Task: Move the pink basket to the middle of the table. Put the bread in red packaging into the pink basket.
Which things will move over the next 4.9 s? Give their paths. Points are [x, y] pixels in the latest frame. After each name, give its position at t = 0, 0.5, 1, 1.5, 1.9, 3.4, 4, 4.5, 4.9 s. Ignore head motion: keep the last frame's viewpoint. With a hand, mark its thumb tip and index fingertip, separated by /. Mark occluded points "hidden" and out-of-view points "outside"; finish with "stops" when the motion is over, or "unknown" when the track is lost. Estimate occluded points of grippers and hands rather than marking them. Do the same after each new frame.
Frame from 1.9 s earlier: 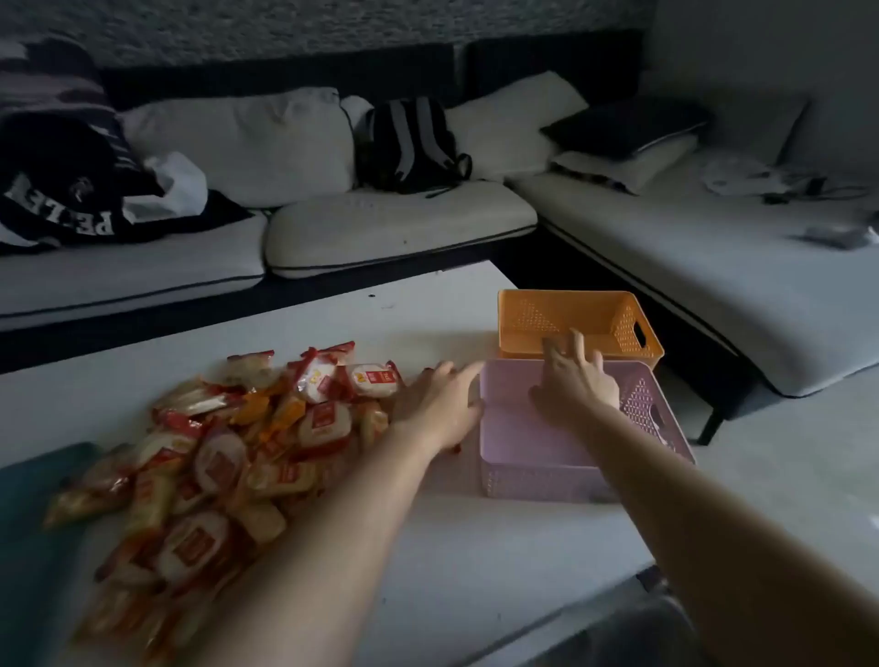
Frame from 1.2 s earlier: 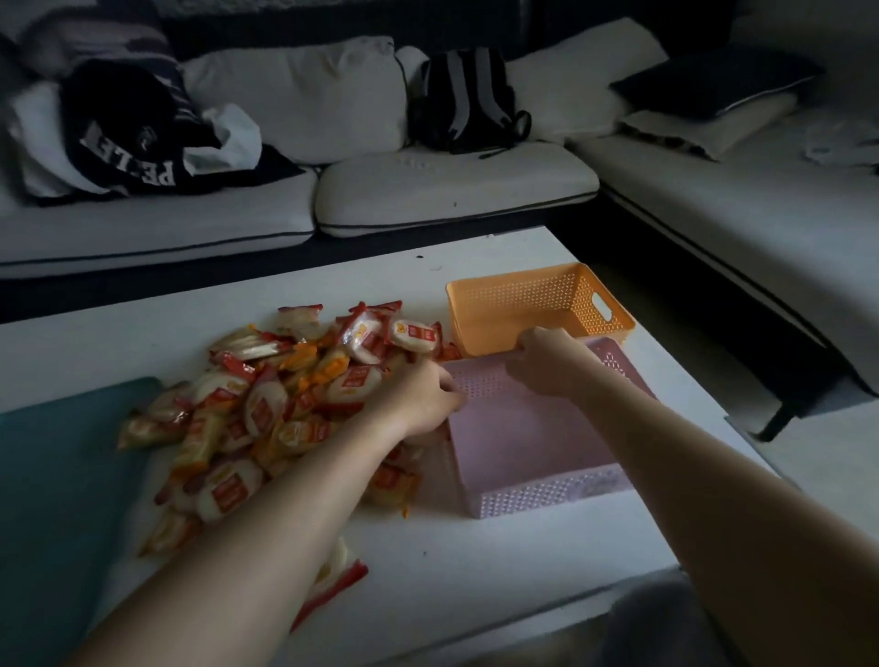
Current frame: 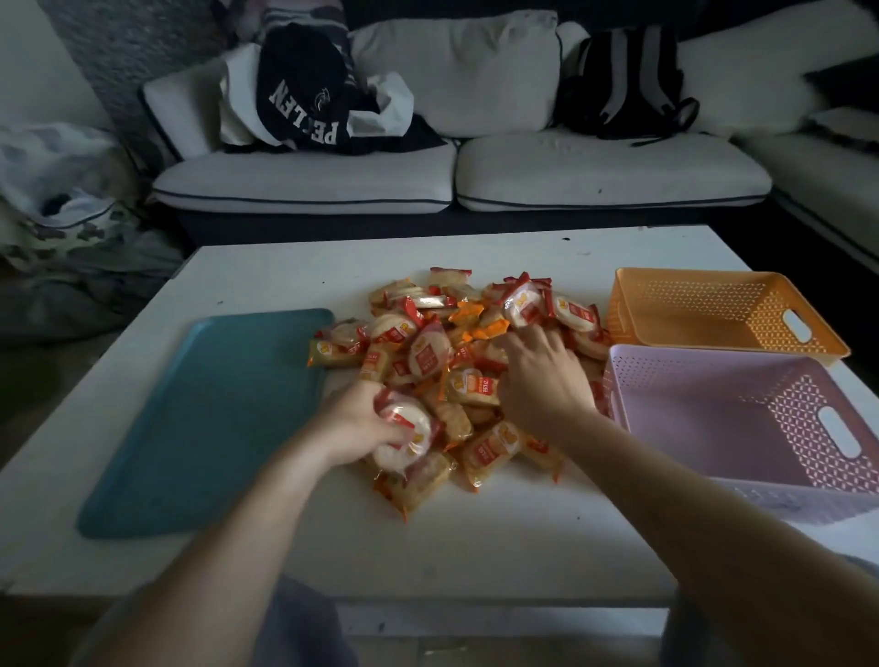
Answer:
round bread in red wrapper: [404, 430] [400, 429] [344, 348] [384, 335] [359, 317] [534, 299] [717, 449] [717, 449] hidden
round bread in red wrapper: [497, 353] [513, 351] [433, 320] [452, 345] [423, 265] [605, 296] [795, 455] hidden hidden
round bread in red wrapper: [430, 352] [430, 352] [430, 352] hidden hidden [551, 326] [714, 414] hidden hidden
left hand: [415, 446]/[405, 421] [418, 443]/[393, 403] [356, 351]/[346, 345] [397, 334]/[388, 327] [365, 302]/[340, 303] [542, 281]/[534, 277] [655, 372]/[653, 362] [629, 397]/[646, 381] [660, 364]/[647, 344]
right hand: [509, 375]/[498, 338] [501, 375]/[535, 315] [413, 325]/[437, 318] [436, 340]/[444, 318] [405, 272]/[414, 252] [586, 285]/[573, 297] [793, 364]/[783, 361] [663, 438]/[635, 413] [674, 380]/[671, 360]

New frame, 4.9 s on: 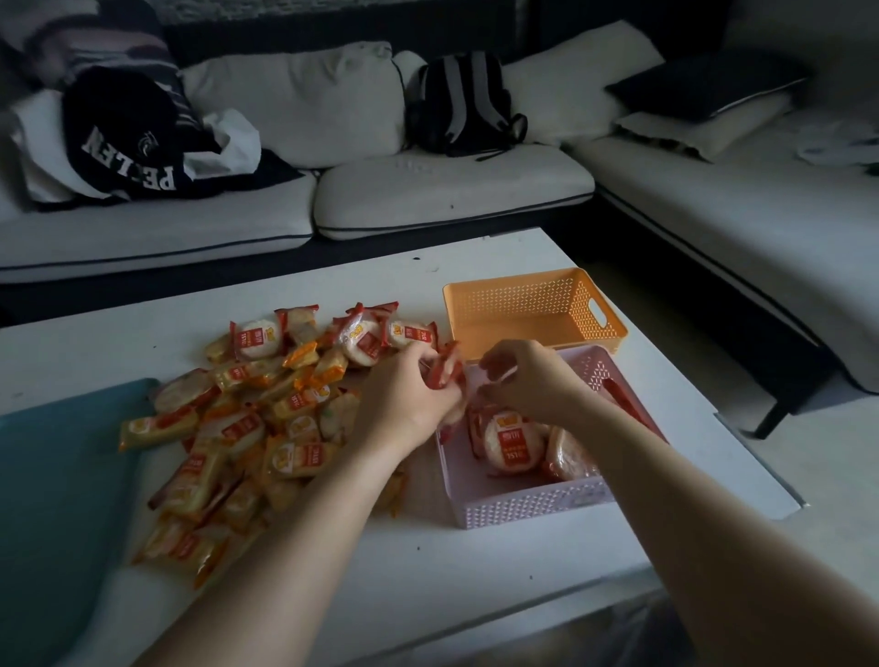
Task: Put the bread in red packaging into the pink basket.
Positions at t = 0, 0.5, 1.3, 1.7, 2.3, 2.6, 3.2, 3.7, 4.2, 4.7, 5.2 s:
left hand: [458, 380]/[444, 363] [456, 420]/[442, 379] [463, 380]/[443, 353] [461, 391]/[439, 361] [490, 407]/[484, 385] [486, 409]/[480, 386] [482, 367]/[485, 355] [496, 409]/[492, 389] [500, 415]/[488, 385] [508, 428]/[510, 384] [528, 426]/[511, 382]
right hand: [482, 389]/[480, 370] [516, 431]/[505, 402] [511, 399]/[502, 395] [502, 461]/[512, 401] [483, 438]/[475, 406] [541, 408]/[542, 402] [530, 367]/[544, 367] [526, 435]/[531, 419] [553, 394]/[567, 396] [580, 365]/[571, 362] [609, 391]/[601, 374]

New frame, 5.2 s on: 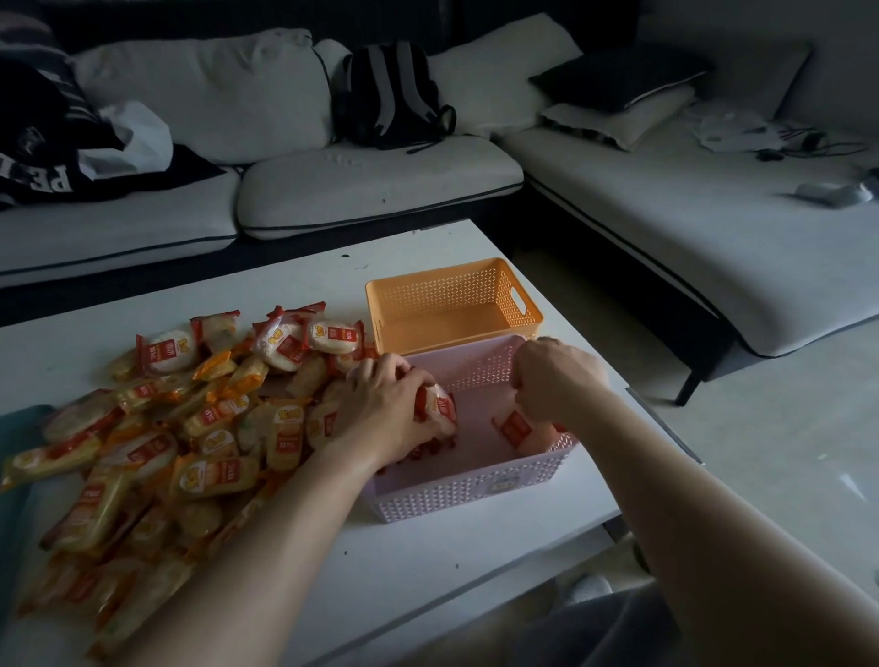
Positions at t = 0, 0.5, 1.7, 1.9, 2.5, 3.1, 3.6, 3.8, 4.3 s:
round bread in red wrapper: [280, 341] [280, 341] [280, 341] [280, 341] [253, 307] [139, 354] [189, 305] [191, 314] [114, 321]
round bread in red wrapper: [334, 337] [334, 337] [334, 337] [334, 337] [317, 337] hidden hidden hidden [199, 285]
left hand: [449, 418]/[433, 376] [444, 417]/[426, 375] [336, 389]/[331, 375] [249, 373]/[251, 366] [258, 316]/[251, 313] [131, 346]/[119, 340] [184, 299]/[179, 295] [185, 306]/[179, 305] [98, 322]/[117, 317]
right hand: [525, 377]/[518, 360] [479, 359]/[467, 365] [414, 338]/[405, 341] [352, 337]/[327, 310] [326, 347]/[323, 317] [280, 319]/[284, 305] [287, 353]/[302, 318] [284, 355]/[301, 320] [193, 302]/[211, 297]

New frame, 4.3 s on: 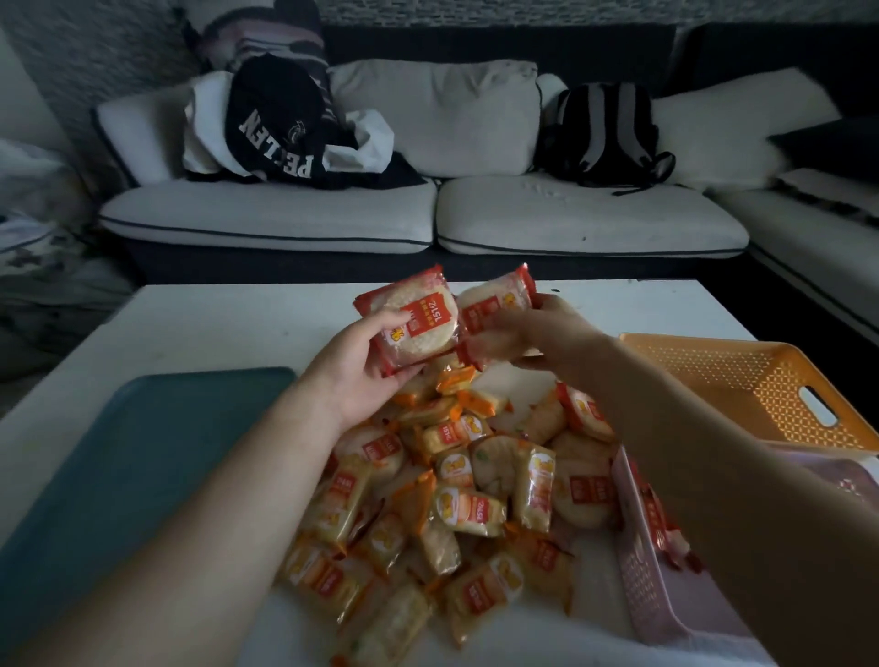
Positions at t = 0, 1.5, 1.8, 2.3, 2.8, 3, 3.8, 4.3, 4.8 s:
round bread in red wrapper: [413, 319] [205, 386] [224, 384] [256, 359] [285, 381] [382, 345] [796, 622] stops
round bread in red wrapper: [494, 303] [314, 341] [301, 353] [324, 323] [356, 357] [468, 318] [862, 583] hidden hidden
round bread in red wrapper: hidden hidden hidden hidden hidden hidden [818, 567] [811, 547] [866, 500]
left hand: [409, 319]/[412, 315] [207, 381]/[221, 392] [228, 379]/[229, 393] [259, 359]/[264, 361] [291, 375]/[308, 384] [391, 358]/[383, 341] [747, 477]/[729, 433] [718, 487]/[747, 489] [852, 487]/[803, 447]
right hand: [486, 318]/[494, 315] [312, 352]/[333, 358] [292, 375]/[289, 387] [318, 349]/[321, 361] [347, 353]/[331, 390] [460, 319]/[433, 355] outside [802, 550]/[787, 520] outside

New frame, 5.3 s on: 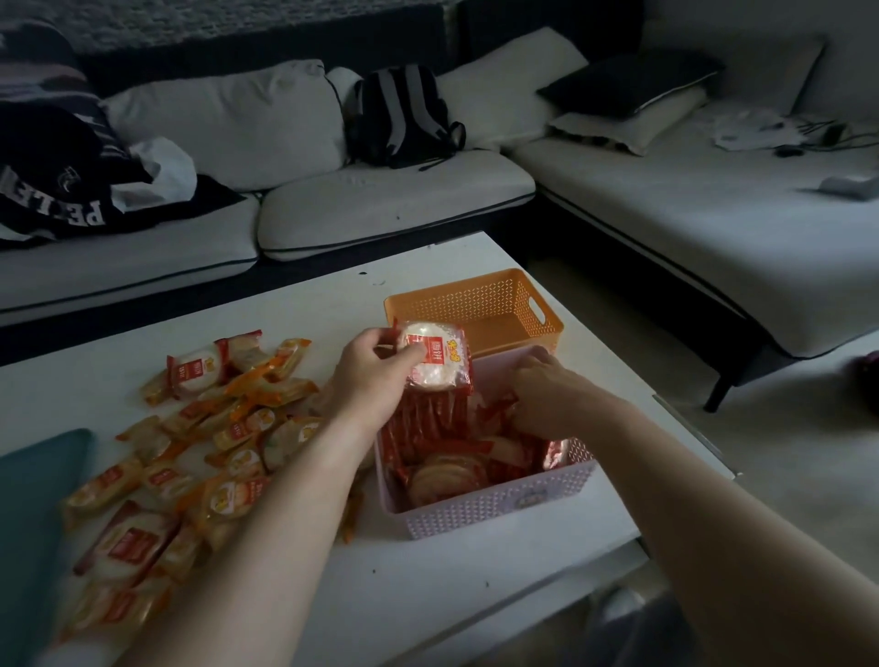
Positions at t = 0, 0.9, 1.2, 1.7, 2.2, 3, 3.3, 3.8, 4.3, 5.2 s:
round bread in red wrapper: [435, 356] [506, 391] [487, 381] [493, 396] hidden hidden hidden hidden hidden hidden
round bread in red wrapper: hidden hidden hidden hidden [522, 374] [559, 328] [561, 320] [526, 348] [524, 391] hidden
left hand: [419, 339]/[409, 334] [533, 408]/[529, 367] [504, 390]/[504, 367] [497, 419]/[505, 369] [480, 391]/[500, 385] [519, 363]/[484, 367] [505, 359]/[491, 385] [519, 356]/[478, 309] [529, 433]/[517, 395] [487, 414]/[495, 377]
right hand: [511, 406]/[495, 400] [546, 378]/[516, 377] [544, 386]/[518, 377] [515, 414]/[502, 393] [537, 364]/[539, 353] [586, 304]/[579, 318] [589, 296]/[582, 310] [561, 319]/[551, 332] [510, 365]/[518, 371] [515, 393]/[516, 392]

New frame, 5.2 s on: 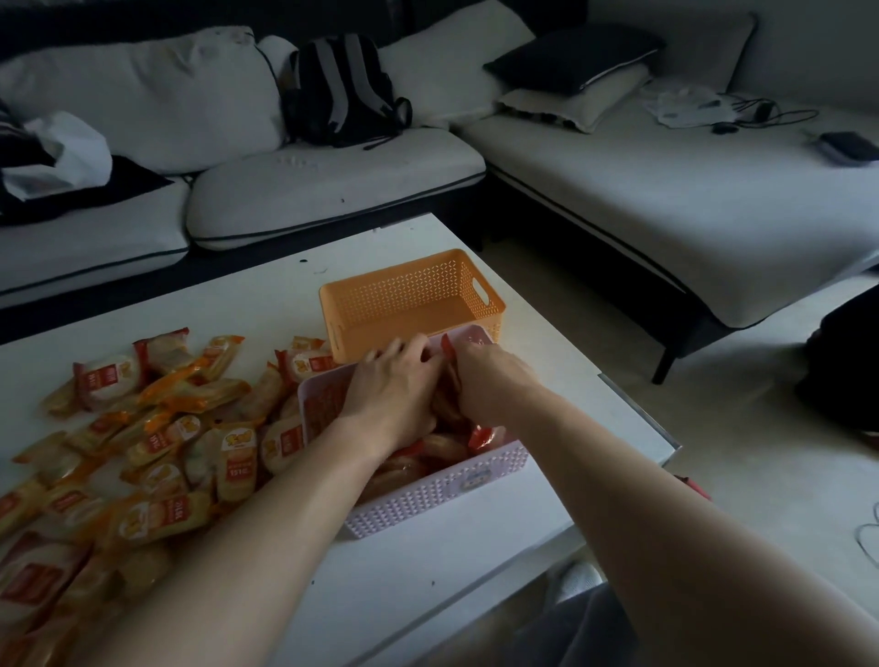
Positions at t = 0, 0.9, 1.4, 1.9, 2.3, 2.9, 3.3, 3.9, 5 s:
round bread in red wrapper: [383, 483] [383, 483] [383, 483] [383, 483] [362, 460] [325, 444] [320, 429] [281, 446] [310, 453]
round bread in red wrapper: [481, 436] [472, 385] [465, 376] [465, 391] hidden hidden hidden hidden hidden
round bread in red wrapper: hidden hidden hidden hidden hidden [364, 486] [364, 486] [364, 486] [385, 428]
left hand: [431, 406]/[439, 366] [453, 347]/[460, 343] [447, 404]/[456, 392] [394, 412]/[404, 409] [379, 472]/[368, 450] [303, 432]/[313, 408] [319, 426]/[315, 417] [297, 422]/[248, 381] [321, 419]/[304, 389]
right hand: [458, 383]/[459, 380] [489, 340]/[480, 331] [469, 349]/[487, 341] [467, 341]/[472, 357] [393, 456]/[394, 433] [370, 386]/[347, 404] [354, 418]/[350, 378] [360, 433]/[377, 410] [413, 406]/[392, 408]

